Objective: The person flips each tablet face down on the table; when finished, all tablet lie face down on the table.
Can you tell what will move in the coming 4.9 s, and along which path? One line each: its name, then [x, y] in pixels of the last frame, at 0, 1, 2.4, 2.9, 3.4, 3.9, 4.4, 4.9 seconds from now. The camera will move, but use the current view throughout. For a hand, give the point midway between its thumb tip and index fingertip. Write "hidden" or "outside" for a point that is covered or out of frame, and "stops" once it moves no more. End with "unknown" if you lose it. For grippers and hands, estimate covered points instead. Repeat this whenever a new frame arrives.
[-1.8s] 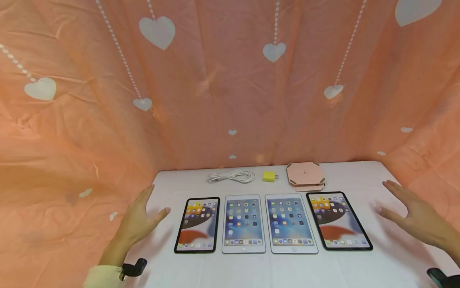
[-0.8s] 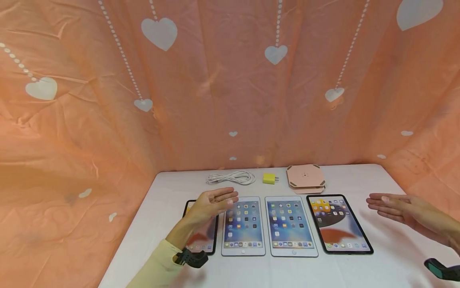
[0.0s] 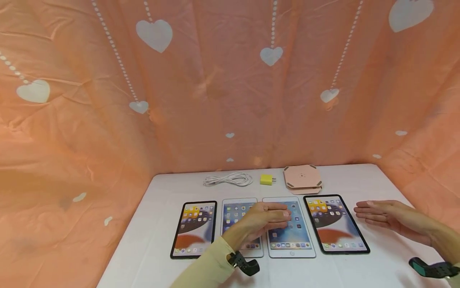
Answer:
large gray tablet with black bezel: [336, 223] [336, 223] [350, 219] [329, 221] [321, 220] [323, 224] [336, 226] [341, 227]
left hand: [285, 212] [311, 213] [329, 200] [314, 187] [305, 190] [300, 198] [310, 206] [316, 209]
right hand: [359, 207] [356, 214] [352, 193] [326, 193] [326, 205] [331, 206] [340, 209] [351, 207]

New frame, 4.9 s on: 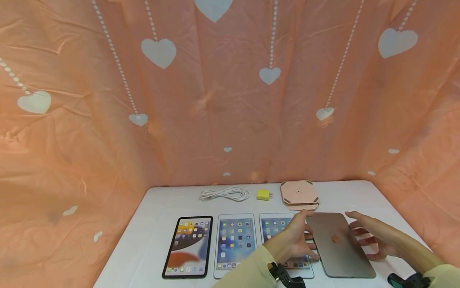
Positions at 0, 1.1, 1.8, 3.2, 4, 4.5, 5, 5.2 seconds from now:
gold tablet with white bezel: [285, 245] [285, 245] [286, 244] [296, 238] [276, 240] [284, 242] [289, 243] [290, 244]
left hand: [313, 224] [254, 221] [264, 223] [289, 203] [258, 208] [261, 217] [267, 222] [267, 223]
right hand: [348, 223] [311, 217] [301, 220] [295, 204] [291, 221] [296, 225] [301, 224] [301, 223]

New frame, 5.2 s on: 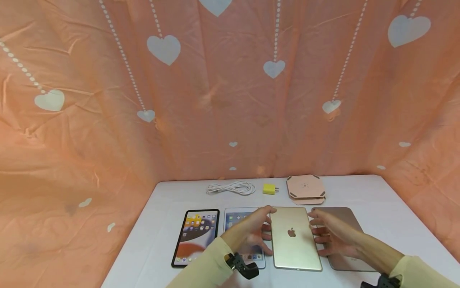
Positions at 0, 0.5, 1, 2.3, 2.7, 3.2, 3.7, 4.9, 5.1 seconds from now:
gold tablet with white bezel: [244, 237] [244, 237] [244, 237] [250, 235] [259, 236] [263, 236] [253, 234] [233, 236] [237, 236]
left hand: [273, 217] [242, 214] [213, 217] [233, 220] [243, 218] [259, 205] [250, 201] [217, 210] [218, 213]
right hand: [307, 217] [299, 213] [273, 218] [263, 217] [271, 214] [270, 213] [255, 210] [252, 227] [254, 226]

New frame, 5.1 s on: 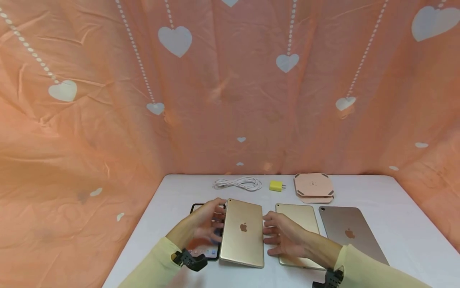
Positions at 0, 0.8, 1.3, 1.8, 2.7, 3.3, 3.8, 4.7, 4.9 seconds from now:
small gray tablet with black bezel: [203, 231] [203, 231] [203, 231] [203, 231] [202, 231] [206, 229] [220, 229] [203, 229] [199, 229]
left hand: [225, 208] [230, 210] [213, 211] [182, 214] [187, 213] [196, 214] [216, 201] [198, 195] [191, 198]
right hand: [261, 222] [267, 219] [262, 214] [239, 213] [220, 215] [219, 208] [228, 205] [203, 201] [203, 205]

